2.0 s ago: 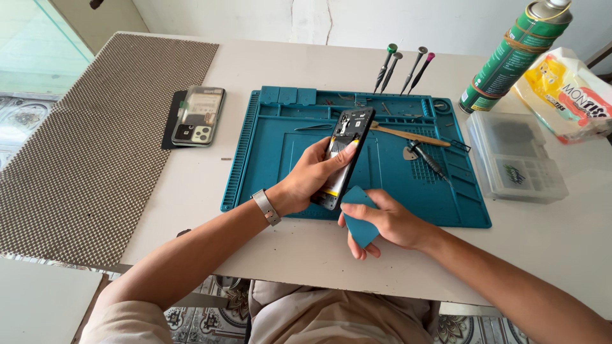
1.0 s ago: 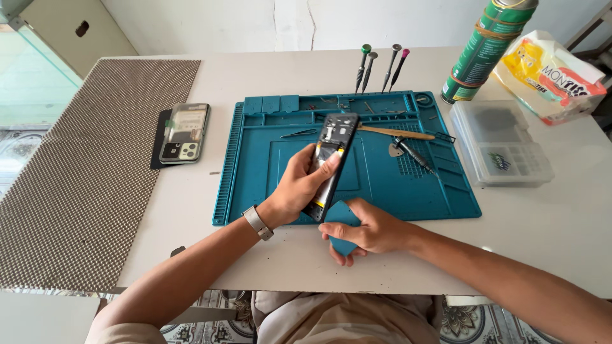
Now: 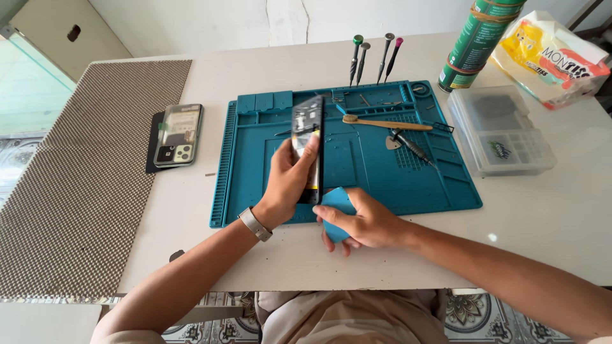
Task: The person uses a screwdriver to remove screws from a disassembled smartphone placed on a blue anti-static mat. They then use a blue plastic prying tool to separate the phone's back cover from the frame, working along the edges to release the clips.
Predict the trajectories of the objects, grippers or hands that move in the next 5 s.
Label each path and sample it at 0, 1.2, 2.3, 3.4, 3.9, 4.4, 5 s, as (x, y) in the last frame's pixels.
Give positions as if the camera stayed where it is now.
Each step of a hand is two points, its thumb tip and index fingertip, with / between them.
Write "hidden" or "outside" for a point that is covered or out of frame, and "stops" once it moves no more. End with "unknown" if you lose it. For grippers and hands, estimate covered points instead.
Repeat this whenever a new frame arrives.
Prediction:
black smartphone with exposed battery: (308, 150) (316, 154) (309, 150) (304, 146) (299, 144) (293, 144) (316, 158)
blue plastic prying card: (338, 214) (348, 191) (346, 205) (365, 192) (365, 192) (368, 176) (356, 183)
left hand: (314, 140)/(314, 152) (318, 142)/(326, 146) (317, 142)/(311, 141) (294, 131)/(317, 125) (288, 131)/(313, 121) (285, 125)/(308, 138) (320, 148)/(322, 140)
right hand: (319, 213)/(325, 225) (335, 185)/(331, 191) (332, 208)/(335, 217) (356, 167)/(372, 170) (382, 154)/(401, 151) (349, 181)/(363, 172) (343, 180)/(341, 178)

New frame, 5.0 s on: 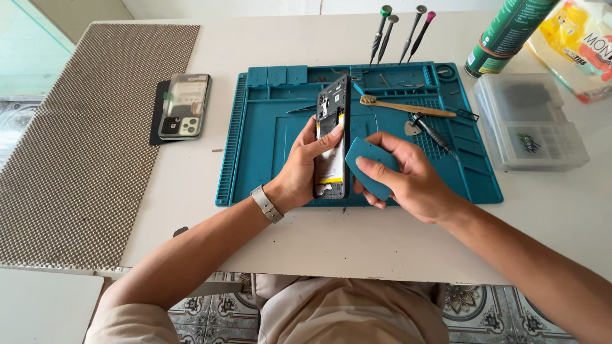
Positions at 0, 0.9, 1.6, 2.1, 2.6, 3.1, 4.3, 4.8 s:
black smartphone with exposed battery: (332, 138) (325, 135) (324, 135) (327, 140) (323, 129) (296, 126) (307, 133) (305, 134)
blue plastic prying card: (373, 167) (371, 175) (362, 191) (355, 198) (337, 229) (355, 184) (337, 196) (337, 197)
left hand: (338, 128)/(339, 120) (333, 125)/(329, 117) (334, 127)/(325, 114) (336, 131)/(331, 120) (330, 117)/(321, 114) (276, 96)/(312, 103) (298, 108)/(326, 113) (281, 110)/(322, 114)
right hand: (361, 163)/(358, 160) (358, 168)/(354, 175) (346, 193)/(343, 196) (340, 201)/(335, 204) (324, 246)/(328, 244) (342, 181)/(337, 185) (327, 197)/(323, 201) (326, 195)/(319, 201)

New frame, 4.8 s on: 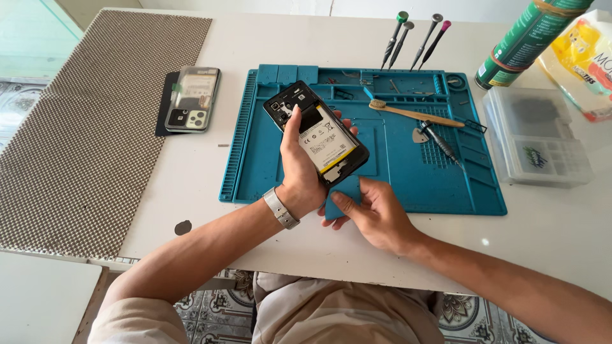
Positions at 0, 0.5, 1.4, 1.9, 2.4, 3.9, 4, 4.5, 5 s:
black smartphone with exposed battery: (317, 134) (315, 134) (308, 123) (338, 106) (335, 106) (327, 104) (327, 104) (321, 120) (322, 122)
blue plastic prying card: (343, 199) (344, 202) (365, 172) (379, 155) (389, 155) (390, 154) (389, 153) stops
left hand: (294, 107)/(334, 115) (270, 101)/(327, 99) (332, 106)/(314, 121) (338, 123)/(324, 105) (339, 118)/(335, 110) (337, 118)/(327, 110) (337, 119)/(327, 110) (351, 128)/(342, 122) (350, 129)/(341, 123)
right hand: (334, 196)/(326, 202) (337, 198)/(332, 204) (351, 175)/(350, 163) (365, 157)/(367, 159) (378, 147)/(375, 151) (377, 148)/(372, 149) (376, 148)/(371, 149) (374, 148)/(377, 155) (375, 146)/(378, 154)

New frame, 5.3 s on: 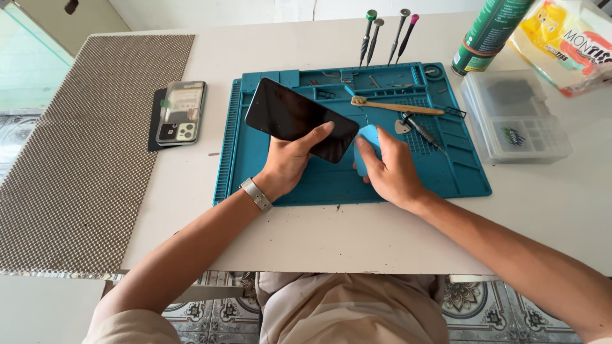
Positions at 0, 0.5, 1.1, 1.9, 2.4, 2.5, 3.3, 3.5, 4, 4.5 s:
black smartphone with exposed battery: (301, 120) (304, 122) (295, 132) (300, 147) (323, 143) (324, 143) (333, 151) (333, 149) (336, 152) (344, 157)
blue plastic prying card: (368, 145) (367, 128) (361, 167) (359, 171) (389, 134) (388, 134) (384, 145) (385, 144) (381, 153) (389, 157)
left hand: (328, 128)/(321, 123) (333, 135)/(326, 123) (259, 108)/(293, 111) (256, 109)/(304, 117) (323, 125)/(323, 122) (327, 128)/(326, 124) (345, 142)/(348, 133) (344, 141)/(347, 134) (352, 147)/(353, 136) (364, 161)/(359, 144)
right hand: (357, 141)/(358, 146) (356, 135)/(365, 140) (342, 169)/(356, 163) (344, 167)/(338, 154) (369, 130)/(367, 121) (370, 130)/(374, 121) (369, 141)/(373, 129) (368, 142)/(373, 130) (365, 146)/(378, 146) (373, 146)/(387, 147)

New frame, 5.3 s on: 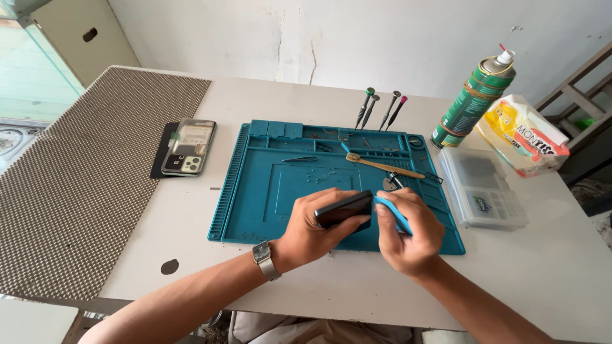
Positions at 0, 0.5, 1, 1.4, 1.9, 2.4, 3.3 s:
black smartphone with exposed battery: (345, 211) (342, 206) (328, 199) (311, 197) (304, 196) stops
blue plastic prying card: (394, 214) (399, 193) (375, 203) (357, 211) (395, 178) (409, 165) hidden
black hollow phone frame: hidden hidden (342, 189) (321, 194) (359, 166) (368, 178) (368, 178)
left hand: (365, 222)/(364, 198) (352, 215)/(353, 185) (322, 175)/(333, 177) (317, 172)/(308, 172) (295, 165)/(317, 152) (302, 157)/(320, 154) (291, 154)/(320, 154)
right hand: (380, 201)/(385, 191) (391, 188)/(396, 171) (349, 200)/(355, 181) (335, 210)/(332, 192) (380, 169)/(378, 160) (406, 166)/(405, 156) (375, 209)/(367, 187)

